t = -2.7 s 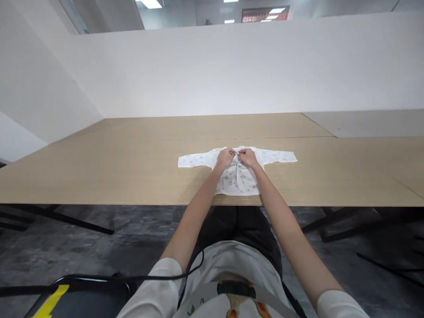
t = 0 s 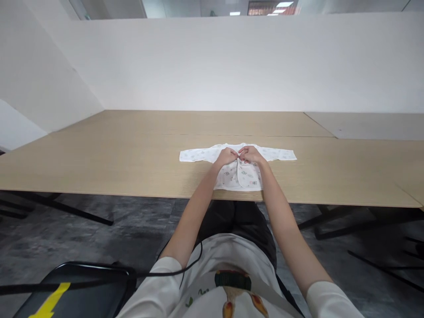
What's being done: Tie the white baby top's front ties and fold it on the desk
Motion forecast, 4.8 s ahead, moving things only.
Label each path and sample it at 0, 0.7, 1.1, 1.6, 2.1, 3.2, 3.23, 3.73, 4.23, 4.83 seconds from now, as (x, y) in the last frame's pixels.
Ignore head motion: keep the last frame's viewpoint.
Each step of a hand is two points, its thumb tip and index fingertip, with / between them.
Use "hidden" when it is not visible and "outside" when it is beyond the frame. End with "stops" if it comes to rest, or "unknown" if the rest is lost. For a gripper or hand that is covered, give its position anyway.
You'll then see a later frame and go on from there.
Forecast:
left hand: (236, 158)/(237, 161) (235, 157)/(236, 158) (236, 157)/(236, 157) (231, 160)/(233, 159) (239, 168)/(241, 167) (238, 168)/(240, 167) (238, 168)/(240, 167) (239, 167)/(239, 160) (239, 169)/(239, 163) (238, 171)/(239, 162)
right hand: (242, 159)/(239, 154) (241, 158)/(240, 153) (240, 159)/(239, 154) (240, 158)/(241, 160) (239, 170)/(246, 171) (241, 169)/(241, 169) (241, 169)/(241, 170) (240, 171)/(242, 170) (240, 169)/(242, 169) (237, 171)/(244, 169)

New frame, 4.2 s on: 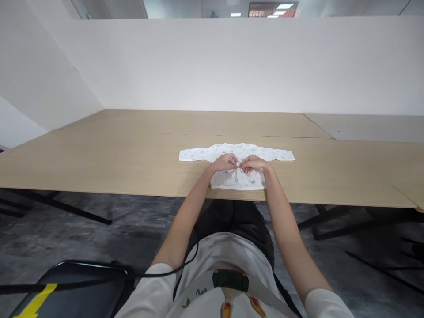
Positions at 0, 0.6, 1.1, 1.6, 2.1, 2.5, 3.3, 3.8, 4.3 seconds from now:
white patterned baby top: (237, 165) (238, 165) (239, 164) (238, 144) (238, 169) (238, 174) (240, 171) (236, 168) (236, 167)
left hand: (237, 169)/(238, 163) (237, 171)/(238, 161) (217, 154)/(215, 147) (202, 125)/(196, 123) (194, 171)/(189, 166) (173, 172)/(176, 169) (178, 169)/(177, 164) stops
right hand: (239, 169)/(241, 169) (235, 171)/(243, 169) (259, 148)/(262, 150) (288, 123)/(296, 124) (288, 169)/(299, 171) (310, 176)/(309, 177) (303, 174)/(302, 173) (276, 156)/(273, 152) (235, 167)/(231, 162)

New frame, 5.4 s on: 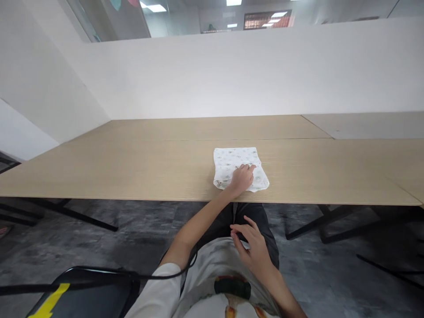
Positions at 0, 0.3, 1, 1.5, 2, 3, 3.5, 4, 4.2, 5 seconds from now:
white patterned baby top: (239, 169) (239, 169) (240, 173) (237, 159) (237, 161) (237, 161) (237, 161) (237, 161) (236, 162) (243, 110)
left hand: (251, 173)/(255, 168) (249, 185)/(252, 177) (214, 183)/(218, 182) (213, 151)/(215, 146) (212, 155)/(214, 154) (210, 153)/(213, 155) (211, 153)/(213, 155) (215, 153)/(215, 154) (217, 155)/(215, 154) (204, 85)/(200, 83)
right hand: (236, 234)/(230, 230) (244, 227)/(237, 224) (272, 187)/(265, 185) (260, 153)/(260, 149) (259, 154)/(260, 154) (177, 299)/(230, 310) (192, 272)/(248, 284) (208, 229)/(231, 232) (238, 150)/(241, 155) (295, 68)/(301, 75)

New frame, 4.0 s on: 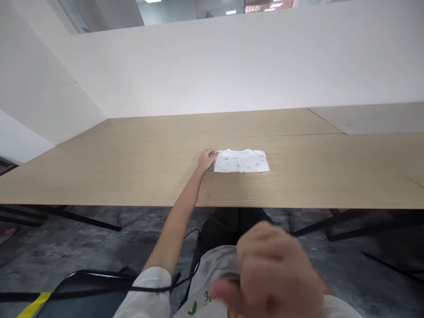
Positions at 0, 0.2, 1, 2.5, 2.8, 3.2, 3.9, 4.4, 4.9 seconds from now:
white patterned baby top: (241, 162) (240, 163) (251, 108) (240, 171) stops
left hand: (218, 153)/(217, 154) (219, 156)/(217, 154) (205, 78)/(200, 76) (198, 148)/(199, 147) (235, 156)/(235, 158) (235, 156)/(236, 158) (237, 156)/(238, 158) (237, 166)/(237, 166) (236, 167)/(237, 167)
right hand: (215, 261)/(243, 263) (246, 154)/(248, 159) (319, 54)/(324, 63) (274, 148)/(270, 147) (240, 154)/(236, 156) (240, 157)/(236, 157) (240, 156)/(240, 152) (242, 164)/(241, 160) (242, 167)/(240, 163)

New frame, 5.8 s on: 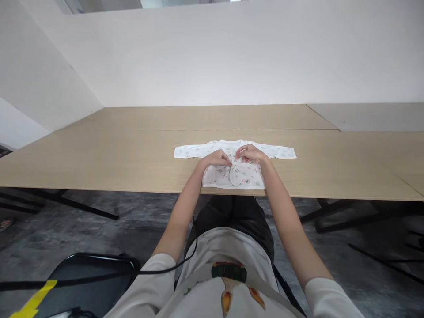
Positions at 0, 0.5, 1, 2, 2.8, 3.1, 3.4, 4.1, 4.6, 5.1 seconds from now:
left hand: (233, 165)/(230, 167) (232, 168)/(232, 168) (233, 166)/(233, 168) (234, 168)/(235, 166) (227, 146)/(230, 147) stops
right hand: (236, 159)/(237, 156) (235, 170)/(238, 170) (236, 169)/(240, 169) (236, 167)/(242, 168) (230, 144)/(236, 150) (233, 149)/(234, 150) stops

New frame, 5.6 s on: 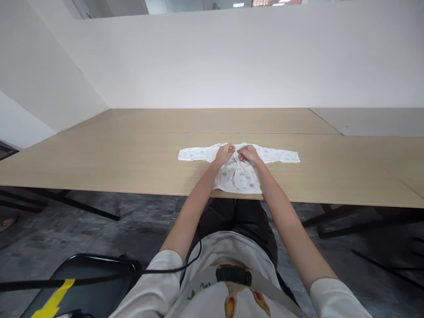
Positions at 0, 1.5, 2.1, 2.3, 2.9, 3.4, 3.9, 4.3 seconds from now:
left hand: (233, 151)/(235, 150) (236, 160)/(238, 158) (236, 157)/(236, 152) (235, 158)/(236, 152) (234, 160)/(234, 157) (235, 163)/(237, 164) (238, 173)/(238, 172) (238, 171)/(238, 170)
right hand: (238, 153)/(239, 153) (242, 161)/(239, 162) (238, 159)/(238, 160) (238, 160)/(238, 161) (239, 158)/(242, 160) (237, 170)/(246, 170) (243, 171)/(242, 173) (242, 170)/(241, 172)

